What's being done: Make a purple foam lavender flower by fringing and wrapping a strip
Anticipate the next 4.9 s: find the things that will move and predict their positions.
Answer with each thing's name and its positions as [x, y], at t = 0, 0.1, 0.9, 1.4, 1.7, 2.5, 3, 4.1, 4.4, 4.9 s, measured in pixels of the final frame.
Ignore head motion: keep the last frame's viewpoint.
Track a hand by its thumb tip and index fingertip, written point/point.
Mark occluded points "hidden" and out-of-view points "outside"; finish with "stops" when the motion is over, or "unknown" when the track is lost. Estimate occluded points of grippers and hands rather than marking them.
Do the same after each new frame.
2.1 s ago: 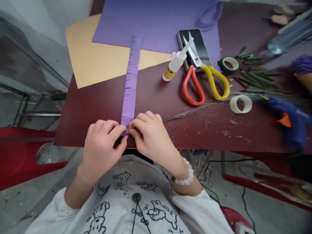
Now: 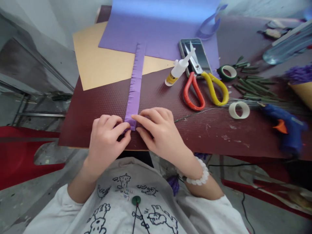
dark green wire stem: [178, 120] [177, 120] [174, 120] [173, 122] [174, 119] [171, 122] [170, 123] [170, 122] [173, 123] [168, 120]
right hand: [137, 129]/[130, 122] [136, 132]/[129, 121] [136, 127]/[130, 125] [134, 123]/[133, 126] [135, 127]/[132, 125] [133, 131]/[131, 131] [133, 131]/[131, 130] [133, 124]/[132, 127] stops

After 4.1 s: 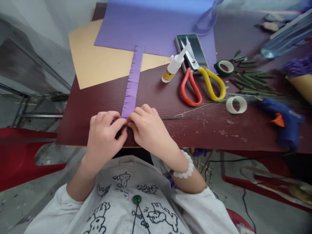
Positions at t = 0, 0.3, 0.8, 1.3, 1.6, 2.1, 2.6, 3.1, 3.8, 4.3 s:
fringed purple foam strip: [133, 84] [132, 86] [132, 88] [133, 90] [133, 89] [133, 88] [132, 88] [132, 88] [133, 86] [132, 96]
left hand: [123, 126]/[126, 122] [122, 124]/[124, 122] [122, 127]/[123, 121] [122, 128]/[124, 127] [121, 126]/[123, 128] [122, 125]/[124, 125] [123, 122]/[123, 125] [123, 122]/[123, 125] [124, 123]/[126, 122] [123, 133]/[125, 136]
right hand: [130, 121]/[130, 125] [130, 124]/[129, 125] [130, 123]/[129, 126] [131, 128]/[129, 127] [131, 130]/[130, 129] [133, 125]/[131, 127] [129, 127]/[129, 126] [130, 126]/[129, 125] [131, 123]/[130, 123] [131, 139]/[129, 136]

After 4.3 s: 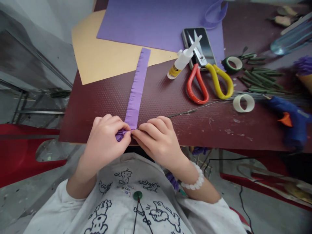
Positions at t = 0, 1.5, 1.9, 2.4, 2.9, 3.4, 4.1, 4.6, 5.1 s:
fringed purple foam strip: [136, 92] [138, 86] [138, 87] [137, 86] [137, 87] [132, 91] stops
dark green wire stem: [175, 116] [176, 123] [181, 121] [177, 119] [179, 118] [173, 120] [173, 117] stops
left hand: [127, 130]/[128, 134] [127, 127]/[129, 123] [127, 123]/[128, 123] [128, 125]/[128, 118] [129, 121]/[128, 120] [126, 129]/[127, 125] [127, 124]/[127, 125] stops
right hand: [136, 137]/[133, 134] [134, 123]/[134, 128] [136, 128]/[135, 126] [137, 120]/[134, 123] [136, 123]/[135, 124] [134, 123]/[133, 127] [134, 129]/[132, 128] [132, 125]/[131, 127] [133, 122]/[131, 123]

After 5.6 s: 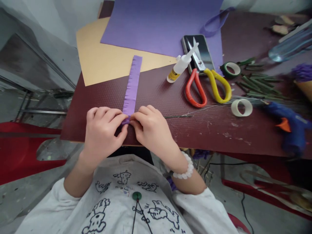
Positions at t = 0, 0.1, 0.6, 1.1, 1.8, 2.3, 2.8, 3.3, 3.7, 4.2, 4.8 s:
fringed purple foam strip: [132, 91] [132, 88] [132, 90] [132, 97] [133, 100] [133, 100] [133, 99] [133, 97] stops
dark green wire stem: [171, 117] [174, 126] [175, 122] [176, 135] [177, 136] [173, 129] [171, 127] [171, 125] [170, 124] [169, 123] [172, 123]
left hand: [125, 123]/[127, 119] [126, 124]/[127, 120] [125, 118]/[126, 118] [123, 132]/[126, 129] [124, 132]/[125, 129] [124, 129]/[126, 128] [124, 130]/[126, 130] [123, 131]/[125, 128] [125, 129]/[127, 128] stops
right hand: [133, 119]/[132, 124] [133, 119]/[132, 123] [132, 119]/[132, 122] [130, 130]/[131, 133] [128, 131]/[130, 133] [132, 133]/[129, 133] [132, 132]/[128, 132] [131, 128]/[130, 133] [134, 132]/[130, 129] [130, 130]/[130, 129] [131, 126]/[132, 130]

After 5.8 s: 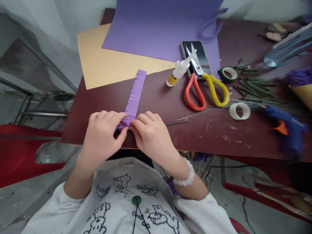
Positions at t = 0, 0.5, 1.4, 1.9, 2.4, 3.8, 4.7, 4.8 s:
fringed purple foam strip: [134, 100] [135, 98] [132, 99] [131, 102] [131, 102] [128, 103] stops
left hand: [125, 127]/[127, 118] [126, 125]/[128, 124] [125, 130]/[128, 125] [126, 130]/[126, 131] [124, 132]/[126, 126] [121, 134]/[125, 132] [124, 128]/[124, 127] [123, 130]/[124, 125]
right hand: [133, 126]/[132, 130] [133, 125]/[130, 123] [133, 127]/[132, 131] [133, 134]/[131, 131] [132, 130]/[131, 132] [128, 129]/[129, 134] [130, 131]/[127, 131] [130, 128]/[127, 130]

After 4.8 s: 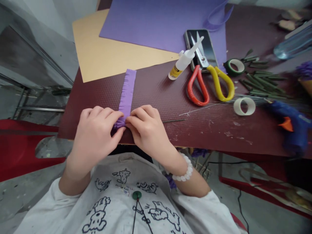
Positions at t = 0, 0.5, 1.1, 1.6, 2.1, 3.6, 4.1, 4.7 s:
fringed purple foam strip: [127, 98] [127, 97] [127, 93] [118, 105] [118, 102] [142, 111] stops
dark green wire stem: [168, 122] [167, 120] [170, 118] [166, 119] [169, 119] [184, 142] [186, 143] [188, 143]
left hand: [122, 125]/[123, 120] [122, 120]/[123, 121] [122, 121]/[124, 117] [118, 127]/[116, 131] [118, 129]/[118, 131] [133, 137]/[133, 137] [133, 134]/[133, 135] [132, 133]/[132, 133]
right hand: [129, 124]/[126, 125] [130, 124]/[125, 124] [129, 116]/[127, 120] [126, 126]/[123, 128] [124, 112]/[123, 110] [139, 137]/[137, 138] [139, 140]/[137, 137] [138, 132]/[137, 136]

